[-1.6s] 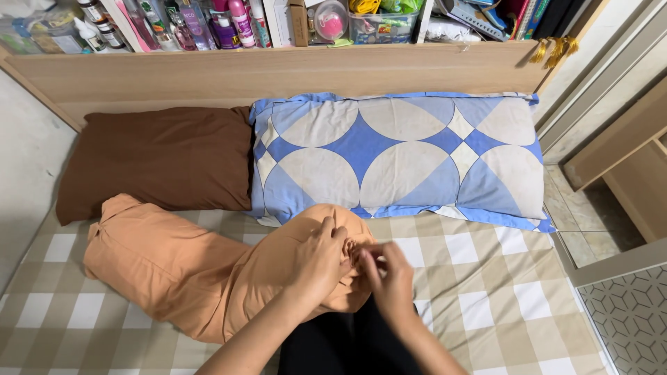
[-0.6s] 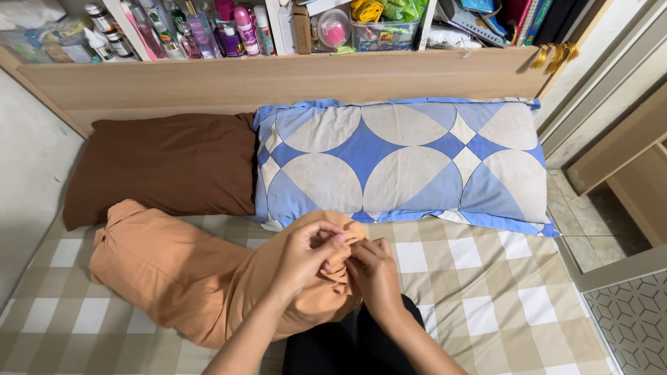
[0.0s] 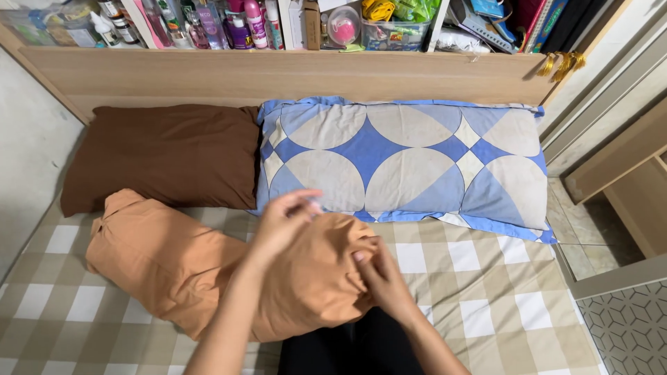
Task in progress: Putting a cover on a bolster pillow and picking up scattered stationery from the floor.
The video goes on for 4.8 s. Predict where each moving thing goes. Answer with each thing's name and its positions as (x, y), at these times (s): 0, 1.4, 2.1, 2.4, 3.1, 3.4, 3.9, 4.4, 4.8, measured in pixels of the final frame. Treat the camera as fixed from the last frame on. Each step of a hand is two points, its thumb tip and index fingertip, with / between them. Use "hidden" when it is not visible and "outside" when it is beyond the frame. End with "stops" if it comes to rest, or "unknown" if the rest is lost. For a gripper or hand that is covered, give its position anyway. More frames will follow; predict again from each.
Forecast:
orange bolster pillow: (219, 279) (353, 240) (368, 236) (397, 205) (416, 225) (413, 225) (403, 224) stops
left hand: (315, 208)/(321, 196) (193, 232)/(188, 231) (214, 207)/(214, 202) (284, 240)/(295, 229) (327, 254)/(322, 248) (322, 271)/(320, 260) (312, 270)/(319, 265) (333, 266)/(322, 250) (321, 255)/(317, 254)
right hand: (353, 260)/(357, 248) (491, 229)/(530, 241) (521, 244)/(530, 238) (529, 274)/(543, 266) (378, 243)/(373, 228) (383, 249)/(378, 239) (327, 266)/(323, 255) (334, 261)/(335, 253) (338, 258)/(335, 255)

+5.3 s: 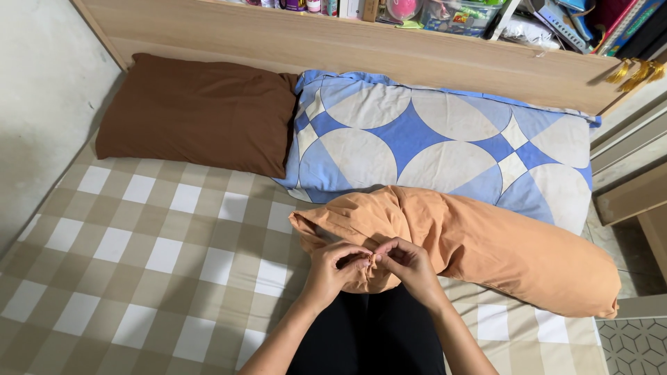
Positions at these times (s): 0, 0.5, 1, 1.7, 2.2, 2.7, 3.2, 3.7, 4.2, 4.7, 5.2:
orange bolster pillow: (456, 237) (456, 237) (458, 237) (459, 237) (458, 236) (457, 236) (457, 242) (457, 242) (465, 245) (473, 247) (464, 246)
left hand: (369, 261)/(368, 252) (362, 254)/(359, 252) (364, 258)/(360, 253) (360, 261)/(362, 254) (361, 263)/(362, 257) (352, 252)/(352, 247) (358, 250)/(360, 231) (359, 258)/(363, 245) (357, 278)/(358, 257) (361, 274)/(354, 254) (380, 263)/(379, 250)
right hand: (379, 257)/(377, 255) (374, 258)/(373, 253) (370, 259)/(371, 257) (370, 262)/(371, 261) (369, 263)/(370, 260) (366, 263)/(365, 250) (358, 271)/(356, 270) (435, 264)/(433, 266) (543, 261)/(531, 270) (559, 256)/(553, 259) (570, 245)/(561, 246)

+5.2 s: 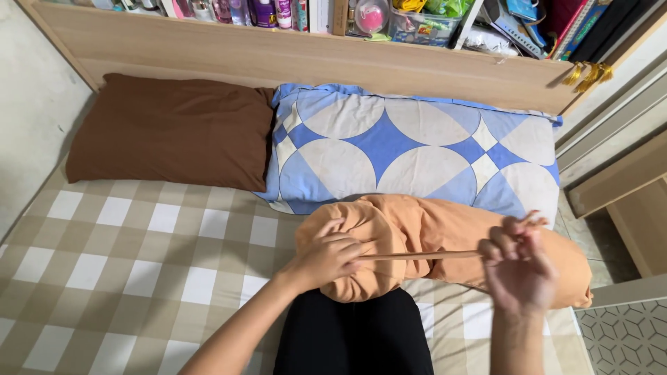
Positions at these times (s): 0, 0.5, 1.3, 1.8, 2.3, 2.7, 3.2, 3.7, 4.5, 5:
orange bolster pillow: (440, 242) (441, 241) (436, 237) (431, 243) (428, 235) stops
left hand: (362, 265)/(361, 253) (344, 261)/(344, 247) (363, 265)/(360, 255) (343, 281)/(339, 278) (334, 271)/(340, 270) (321, 275)/(321, 272) (312, 252)/(323, 247) (320, 254)/(323, 246) (320, 270)/(322, 257) (317, 271)/(322, 265)
right hand: (534, 234)/(527, 234) (478, 231)/(487, 213) (363, 260)/(362, 266) (369, 257)/(358, 267) (353, 284)/(346, 283) (341, 263)/(342, 269) (346, 242)/(333, 241) (332, 258)/(325, 246) (331, 250)/(325, 245) (330, 247)/(325, 242)

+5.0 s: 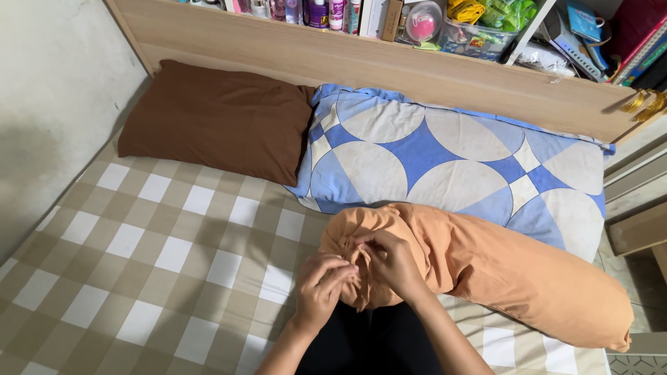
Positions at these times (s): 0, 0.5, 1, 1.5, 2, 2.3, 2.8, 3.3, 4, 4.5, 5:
left hand: (347, 272)/(353, 266) (359, 297)/(362, 296) (360, 282)/(367, 275) (357, 272)/(348, 255) (368, 264)/(350, 254) (373, 268)/(357, 261) (379, 255)/(362, 252) (373, 247)/(358, 243) (375, 251)/(362, 246) (384, 259)/(368, 255) (386, 265)/(371, 259)
right hand: (361, 250)/(356, 244) (381, 233)/(378, 226) (358, 294)/(351, 256) (360, 273)/(355, 263) (377, 274)/(378, 266) (381, 273)/(384, 259) (391, 256)/(401, 245) (402, 261)/(406, 251) (400, 264)/(386, 261) (391, 263)/(399, 250) (383, 260)/(397, 250)

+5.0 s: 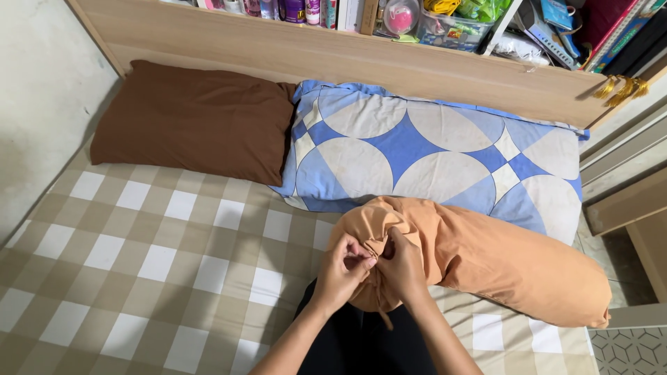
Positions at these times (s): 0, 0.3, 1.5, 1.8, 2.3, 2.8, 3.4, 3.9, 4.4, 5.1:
orange bolster pillow: (456, 250) (455, 249) (460, 251) (455, 246) (454, 248) (453, 251) (457, 254) (463, 252) (409, 247) (412, 248)
left hand: (373, 260)/(358, 255) (360, 249)/(346, 248) (364, 259)/(348, 256) (338, 237)/(325, 237) (345, 238)/(332, 239) (345, 242)/(332, 242) (346, 247)/(334, 249) (347, 253)/(325, 237) (224, 245)/(224, 244) (259, 245)/(252, 255)
right hand: (371, 256)/(383, 244) (378, 260)/(379, 249) (370, 246)/(381, 235) (375, 269)/(383, 268) (389, 256)/(397, 245) (358, 253)/(363, 247) (352, 255)/(359, 248) (420, 255)/(418, 244) (577, 291)/(605, 309) (544, 270)/(562, 285)

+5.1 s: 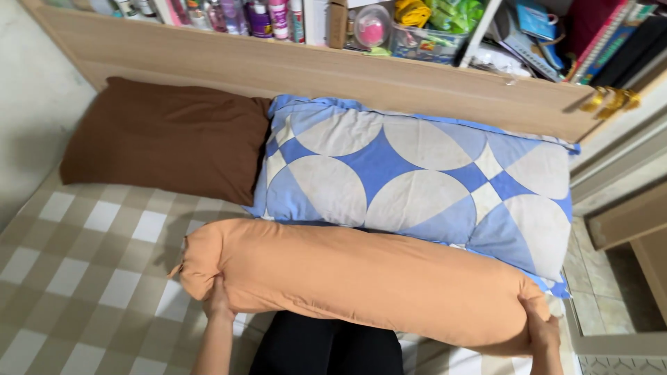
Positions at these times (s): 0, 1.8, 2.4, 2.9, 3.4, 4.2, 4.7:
orange bolster pillow: (365, 279) (120, 307) outside stops
green banana-shaped plush toy: hidden outside outside outside outside (100, 373) (8, 372)
left hand: (219, 270)/(217, 278) outside outside outside outside outside unknown
right hand: (521, 296)/(542, 311) (241, 187)/(244, 148) (168, 293)/(150, 290) outside outside (152, 353)/(129, 328) (93, 340)/(48, 326)

